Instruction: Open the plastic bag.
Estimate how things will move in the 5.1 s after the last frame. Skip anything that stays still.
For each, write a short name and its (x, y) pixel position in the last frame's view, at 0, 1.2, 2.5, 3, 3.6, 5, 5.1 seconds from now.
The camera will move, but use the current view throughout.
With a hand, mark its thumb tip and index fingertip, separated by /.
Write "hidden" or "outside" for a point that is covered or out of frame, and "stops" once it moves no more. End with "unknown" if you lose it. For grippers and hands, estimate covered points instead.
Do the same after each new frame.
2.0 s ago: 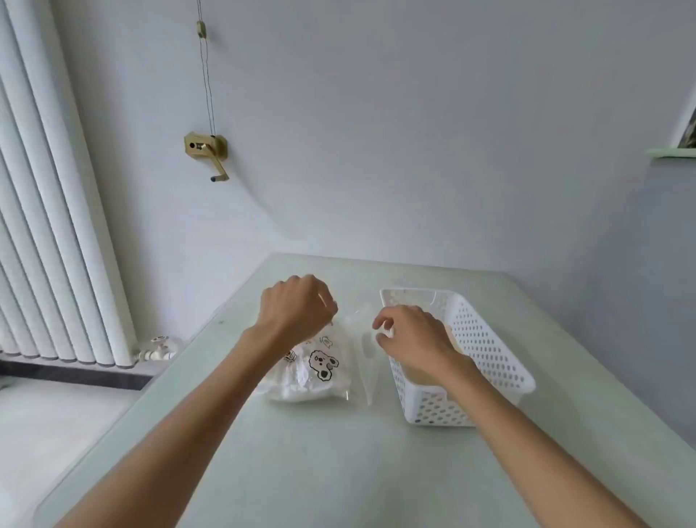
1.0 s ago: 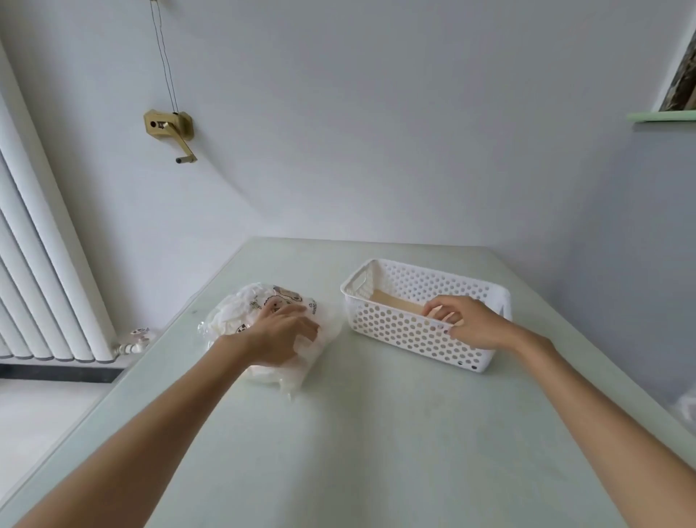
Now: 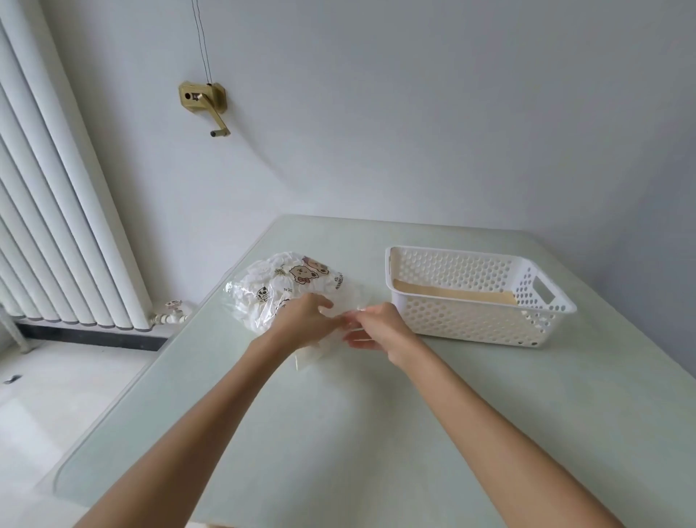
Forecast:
clear plastic bag with bear print: (283, 296) (284, 288) (279, 286) (272, 284) (276, 287) (287, 291) (287, 292)
left hand: (354, 314)/(334, 307) (331, 292)/(323, 312) (312, 281)/(315, 299) (298, 274)/(307, 296) (343, 286)/(309, 311) (340, 303)/(349, 303) (342, 303)/(350, 303)
right hand: (347, 317)/(343, 322) (340, 314)/(332, 318) (350, 313)/(336, 304) (349, 313)/(344, 288) (347, 290)/(342, 301) (357, 317)/(362, 311) (358, 319)/(362, 313)

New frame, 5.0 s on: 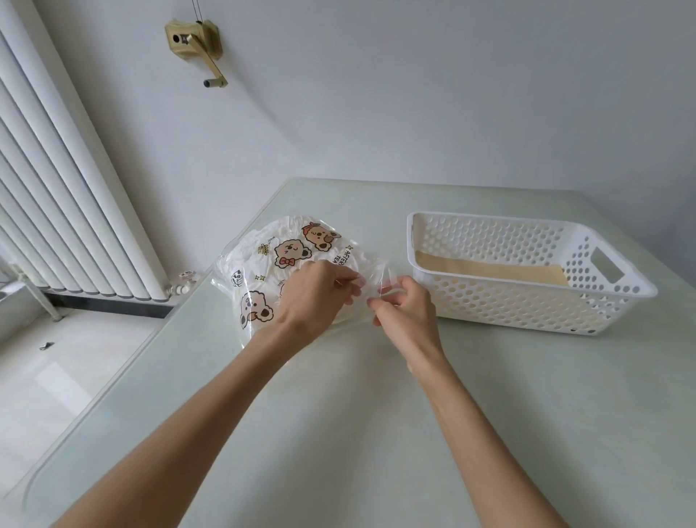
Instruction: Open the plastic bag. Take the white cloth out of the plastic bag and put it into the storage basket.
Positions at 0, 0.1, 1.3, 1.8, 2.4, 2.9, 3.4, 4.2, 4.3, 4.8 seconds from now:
clear plastic bag with bear print: (287, 270) (288, 271) (294, 269) (292, 262) (301, 275) (297, 265) (303, 284) (300, 266) (305, 265) (297, 266)
white cloth glove: hidden hidden hidden hidden hidden hidden hidden (343, 289) (352, 292) (358, 305)
left hand: (352, 283)/(363, 282) (354, 283)/(364, 282) (339, 266)/(346, 269) (346, 284)/(332, 281) (314, 239)/(305, 236) (307, 216)/(306, 216) (316, 262)/(315, 256) (316, 255)/(298, 243) (313, 259)/(298, 242) (352, 292)/(354, 278)
right hand: (372, 300)/(378, 293) (373, 301)/(378, 295) (379, 292)/(390, 278) (374, 287)/(399, 268) (330, 323)/(362, 290) (333, 335)/(328, 340) (371, 301)/(361, 292) (353, 304)/(350, 299) (357, 309)/(363, 313) (362, 298)/(362, 288)

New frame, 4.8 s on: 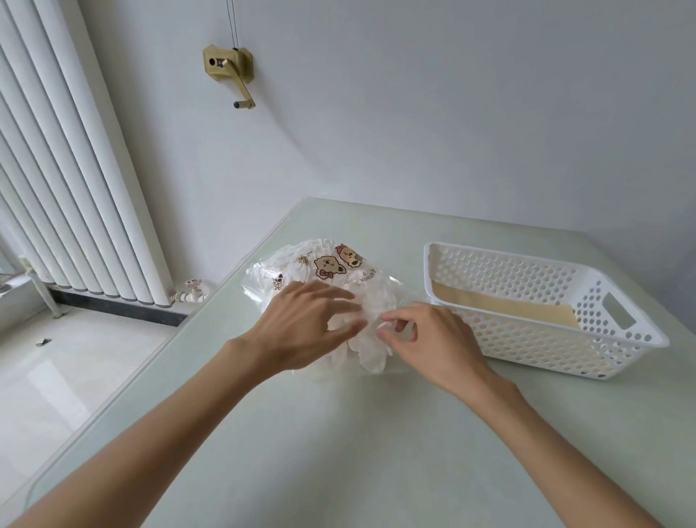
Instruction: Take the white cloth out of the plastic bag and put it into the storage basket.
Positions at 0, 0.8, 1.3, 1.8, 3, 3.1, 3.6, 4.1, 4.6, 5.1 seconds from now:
white cloth glove: (370, 332) (386, 318) (388, 325) (384, 321) (468, 322) (481, 333) (564, 306) (527, 322) (549, 292) (584, 266)
left hand: (367, 320)/(368, 305) (362, 330)/(364, 312) (380, 309)/(363, 321) (348, 341)/(352, 319) (405, 245)/(405, 251) (472, 242)/(451, 246) (590, 206)/(576, 233) (554, 229)/(535, 239) (548, 298)/(539, 278) (555, 229)/(550, 239)
right hand: (375, 326)/(375, 315) (398, 335)/(409, 336) (394, 329)/(395, 329) (397, 330)/(401, 338) (481, 280)/(474, 286) (490, 283)/(483, 288) (571, 291)/(558, 284) (575, 319)/(551, 316) (562, 254)/(547, 239) (613, 208)/(594, 205)

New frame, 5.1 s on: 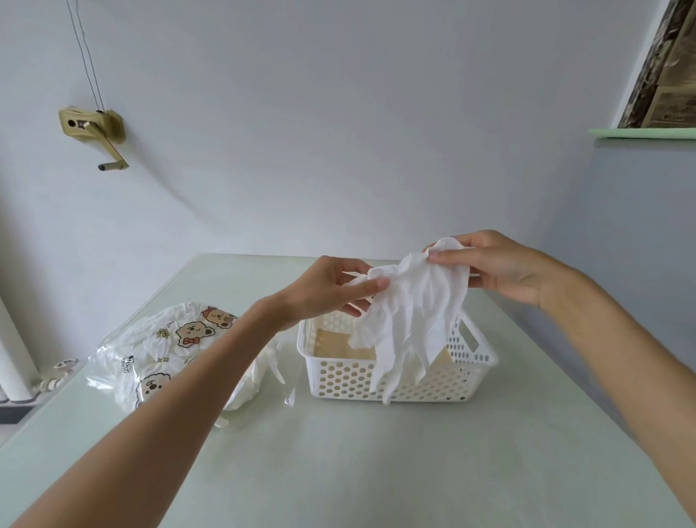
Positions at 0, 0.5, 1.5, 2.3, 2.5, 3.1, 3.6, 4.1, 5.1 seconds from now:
white cloth glove: (413, 310) (403, 299) (388, 354) (384, 355) (385, 355) (391, 353) (385, 351) stops
left hand: (386, 281)/(384, 290) (366, 259)/(375, 271) (380, 311)/(381, 299) (352, 339)/(343, 326) (337, 325)/(335, 322) (345, 349)/(358, 342) (352, 361)/(338, 352) (327, 314)/(327, 314) (188, 369)/(226, 347)
right hand: (425, 259)/(415, 257) (437, 264)/(424, 238) (441, 333)/(432, 325) (447, 358)/(429, 347) (447, 365)/(432, 348) (435, 341)/(414, 327) (430, 371)/(403, 346) (398, 327)/(381, 319) (286, 392)/(287, 391)

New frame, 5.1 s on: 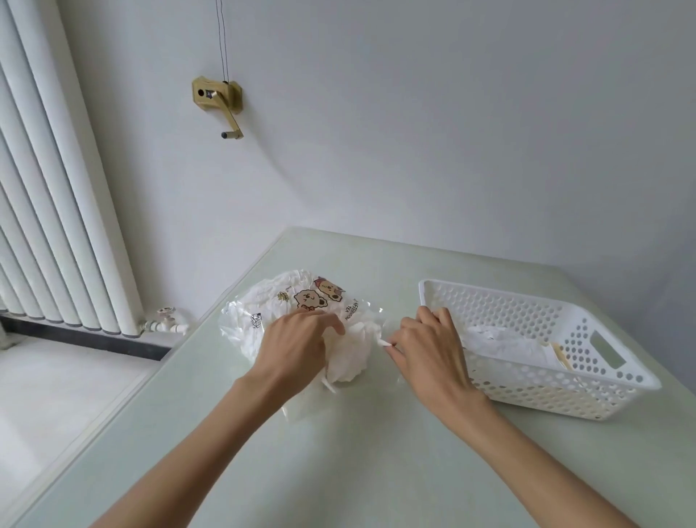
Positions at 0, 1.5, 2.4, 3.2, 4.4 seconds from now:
clear plastic bag with bear print: (291, 321) (282, 321) (280, 321) (282, 325) (275, 331)
white cloth glove: (353, 346) (361, 347) (387, 311) (454, 315) (501, 295)
left hand: (312, 334)/(345, 319) (347, 340)/(351, 323) (339, 338)/(343, 328) (332, 363)/(344, 325) (499, 248)/(504, 268)
right hand: (397, 373)/(405, 372) (376, 347)/(382, 350) (430, 286)/(436, 295) (474, 254)/(471, 256) (490, 310)/(511, 246)

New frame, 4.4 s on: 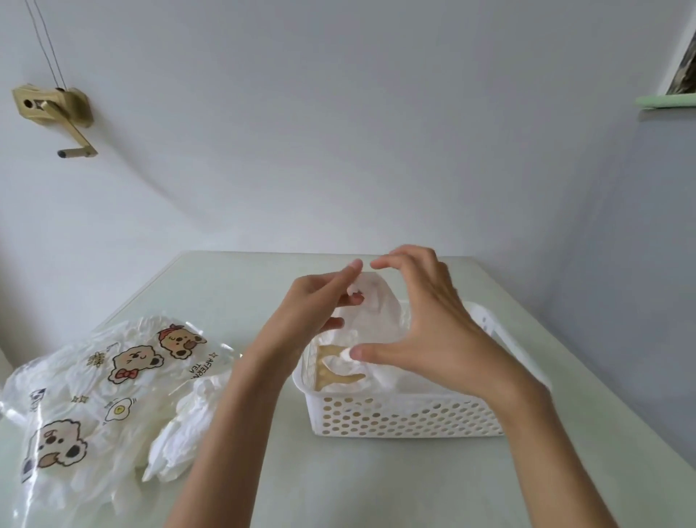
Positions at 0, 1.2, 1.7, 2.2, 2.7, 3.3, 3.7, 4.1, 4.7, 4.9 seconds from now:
white cloth glove: (372, 318) (392, 326) (382, 304) (414, 301) (442, 293) (402, 290) (401, 367) (400, 369) (389, 370) (390, 369)
left hand: (360, 262)/(374, 284) (402, 305)/(391, 303) (418, 247)/(415, 275) (416, 273)/(396, 299) (400, 255)/(403, 275) (347, 256)/(357, 268) (373, 330)/(365, 330) (379, 335)/(369, 324) (336, 391)/(339, 371) (323, 363)/(340, 341)
right hand: (348, 344)/(368, 260) (424, 287)/(414, 290) (407, 306)/(401, 260) (473, 242)/(468, 257) (497, 248)/(498, 242) (479, 230)/(483, 238) (458, 337)/(456, 336) (458, 340)/(441, 313) (456, 379)/(426, 357) (458, 386)/(425, 355)

